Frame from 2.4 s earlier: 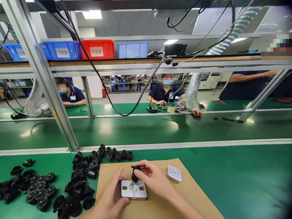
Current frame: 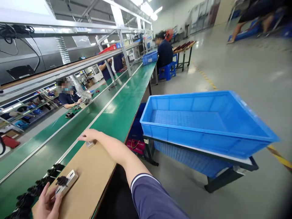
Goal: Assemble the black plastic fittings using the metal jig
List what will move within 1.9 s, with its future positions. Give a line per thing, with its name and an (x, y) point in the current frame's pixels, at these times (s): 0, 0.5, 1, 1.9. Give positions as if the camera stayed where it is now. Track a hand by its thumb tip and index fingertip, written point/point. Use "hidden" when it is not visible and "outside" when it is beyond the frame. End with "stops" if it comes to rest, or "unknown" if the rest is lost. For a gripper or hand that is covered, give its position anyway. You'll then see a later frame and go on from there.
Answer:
small square metal press block: (90, 144) (90, 144) (91, 148) (68, 185)
right hand: (78, 141)/(87, 141) (83, 152)/(88, 147) (95, 153)/(89, 148) (72, 187)/(59, 187)

